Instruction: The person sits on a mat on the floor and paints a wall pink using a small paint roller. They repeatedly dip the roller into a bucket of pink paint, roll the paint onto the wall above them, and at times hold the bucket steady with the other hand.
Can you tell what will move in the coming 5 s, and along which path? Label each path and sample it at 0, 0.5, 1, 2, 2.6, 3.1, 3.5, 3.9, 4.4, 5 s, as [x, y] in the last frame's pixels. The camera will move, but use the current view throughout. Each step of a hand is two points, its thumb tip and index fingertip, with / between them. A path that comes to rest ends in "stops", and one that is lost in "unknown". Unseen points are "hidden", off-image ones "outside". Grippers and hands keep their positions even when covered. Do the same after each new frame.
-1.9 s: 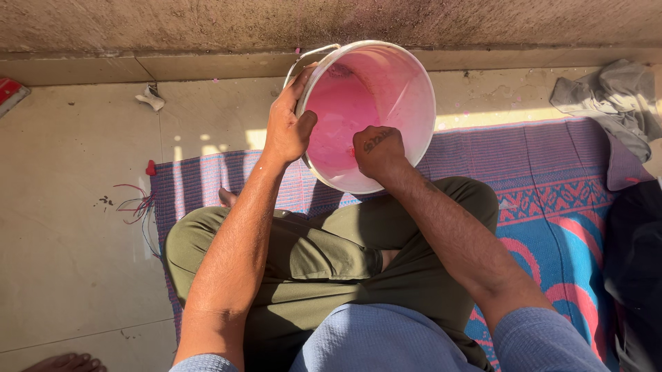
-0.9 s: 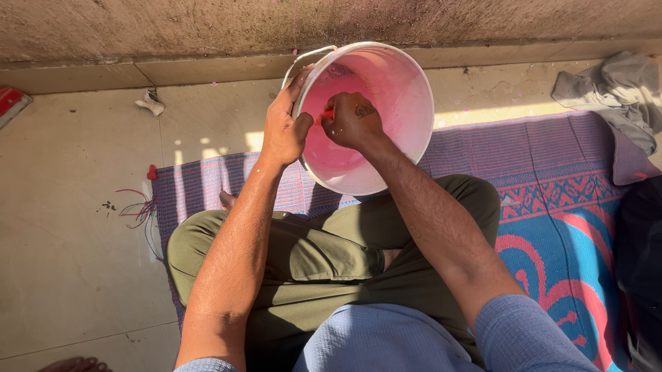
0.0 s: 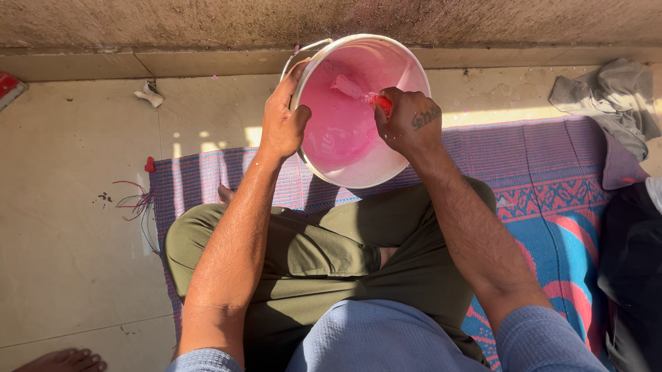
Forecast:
small red-handled paint roller: [369, 98] [332, 106] [350, 142] [360, 131] [335, 132] [369, 126] [368, 128] [369, 127] [359, 118] [339, 101]
left hand: [304, 115]/[306, 62] [305, 114]/[308, 64] [303, 114]/[306, 61] [317, 118]/[321, 68] [312, 114]/[314, 64] [305, 113]/[305, 61] [305, 112]/[305, 62] [303, 110]/[304, 60] [300, 109]/[299, 59] [296, 107]/[297, 58]
right hand: [375, 106]/[383, 95] [335, 120]/[339, 108] [359, 150]/[356, 139] [367, 138]/[370, 138] [347, 128]/[343, 128] [400, 129]/[390, 125] [399, 132]/[392, 127] [386, 153]/[393, 130] [375, 149]/[381, 120] [353, 134]/[356, 104]

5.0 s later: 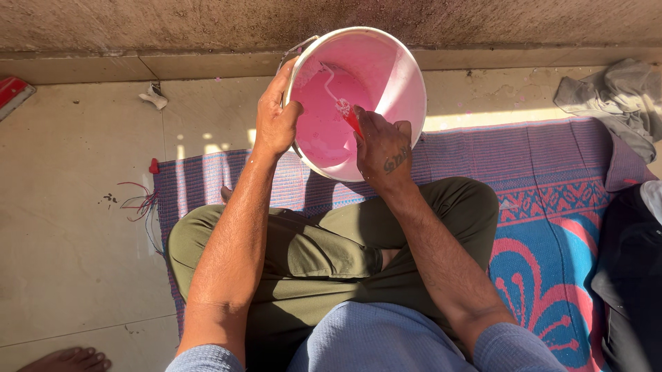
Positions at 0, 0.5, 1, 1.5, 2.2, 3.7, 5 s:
white paint bucket: [354, 104] [356, 108] [353, 103] [348, 99] [326, 81] stops
small red-handled paint roller: [340, 103] [330, 94] [336, 95] [328, 88] [337, 85] [360, 75] outside
left hand: [298, 109]/[299, 61] [301, 112]/[300, 63] [295, 109]/[299, 59] [290, 107]/[291, 59] [270, 73]/[278, 49] [281, 22]/[251, 11] [288, 31]/[265, 39]
right hand: [355, 136]/[357, 106] [341, 117]/[341, 94] [350, 126]/[351, 99] [340, 115]/[341, 90] [347, 112]/[354, 90] [377, 111]/[383, 81] outside

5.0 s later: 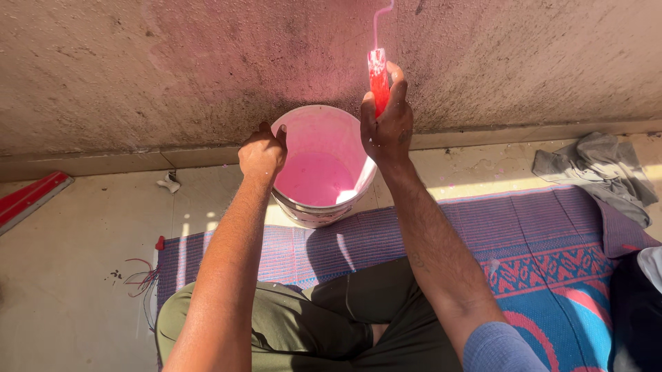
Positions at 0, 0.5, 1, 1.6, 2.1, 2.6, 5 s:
small red-handled paint roller: [378, 57] [406, 5] outside [396, 60] [392, 19] outside outside

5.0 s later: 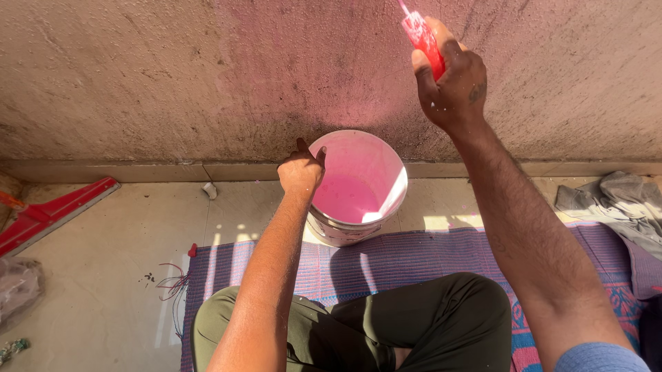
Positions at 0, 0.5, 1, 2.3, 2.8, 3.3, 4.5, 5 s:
small red-handled paint roller: [416, 29] [445, 7] [413, 144] [307, 85] hidden hidden [425, 35] [403, 37]
left hand: [323, 149]/[299, 146] [322, 150]/[296, 143] [319, 150]/[293, 142] [307, 111]/[298, 112] unknown
right hand: [417, 54]/[432, 50] [438, 4]/outside [419, 166]/[423, 155] [356, 178]/[378, 153] [354, 181]/[372, 156] [351, 183]/[360, 171] [349, 185]/[360, 177] [349, 185]/[360, 178]

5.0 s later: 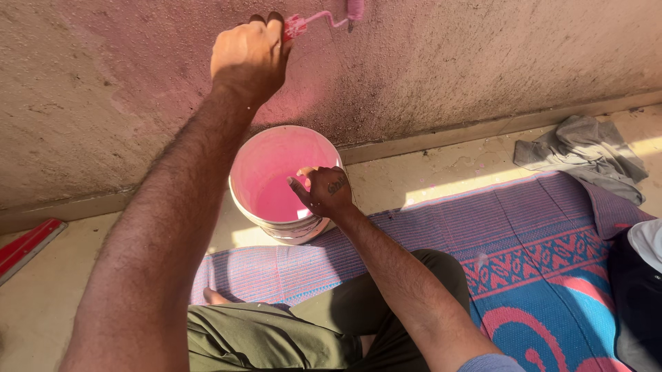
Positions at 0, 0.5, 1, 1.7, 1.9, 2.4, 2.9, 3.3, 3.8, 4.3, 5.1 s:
white paint bucket: [287, 183] [289, 184] [290, 184] [289, 182] [302, 182] [291, 181] [291, 182] [301, 199] [301, 200] [299, 199] [317, 200]
small red-handled paint roller: [309, 21] [147, 63] [84, 68] [317, 54] [352, 47] [319, 57] [236, 83] [235, 77] [214, 87] [276, 69] [380, 39]
left hand: [289, 39]/[267, 40] [121, 91]/[91, 87] [57, 96]/[15, 88] [294, 70]/[277, 55] [327, 60]/[312, 52] [297, 73]/[281, 57] [235, 89]/[217, 86] [217, 96]/[196, 81] [194, 109]/[171, 103] [255, 88]/[238, 100] [353, 54]/[340, 64]
right hand: [289, 182]/[303, 173] [294, 180]/[305, 175] [294, 180]/[305, 176] [289, 181]/[302, 177] [289, 184]/[303, 176] [289, 183]/[305, 187] [288, 238]/[308, 221] [298, 258]/[323, 242] [296, 258]/[323, 243] [292, 252]/[322, 241] [287, 259]/[314, 242]

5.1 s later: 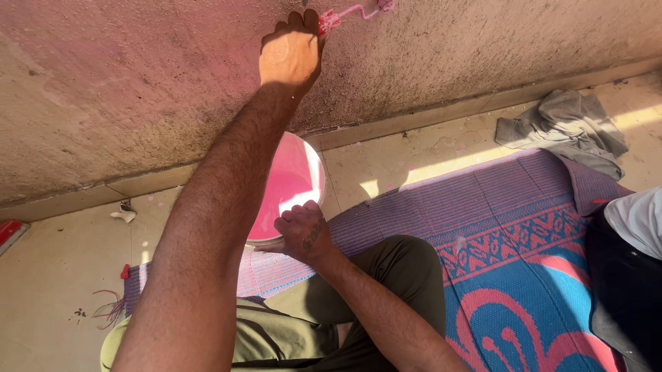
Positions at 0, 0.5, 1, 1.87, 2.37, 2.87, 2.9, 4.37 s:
white paint bucket: [289, 190] [266, 187] [271, 189] stops
small red-handled paint roller: [345, 13] [269, 37] [148, 88] [121, 73] hidden hidden hidden [151, 96]
left hand: [319, 31]/[306, 43] [245, 58]/[227, 53] [132, 116]/[111, 111] [136, 100]/[136, 112] unknown
right hand: [260, 252]/[287, 233] [264, 250]/[287, 231] [266, 245]/[295, 231] [275, 240]/[302, 227] [272, 241]/[297, 227] [267, 243]/[294, 229] stops

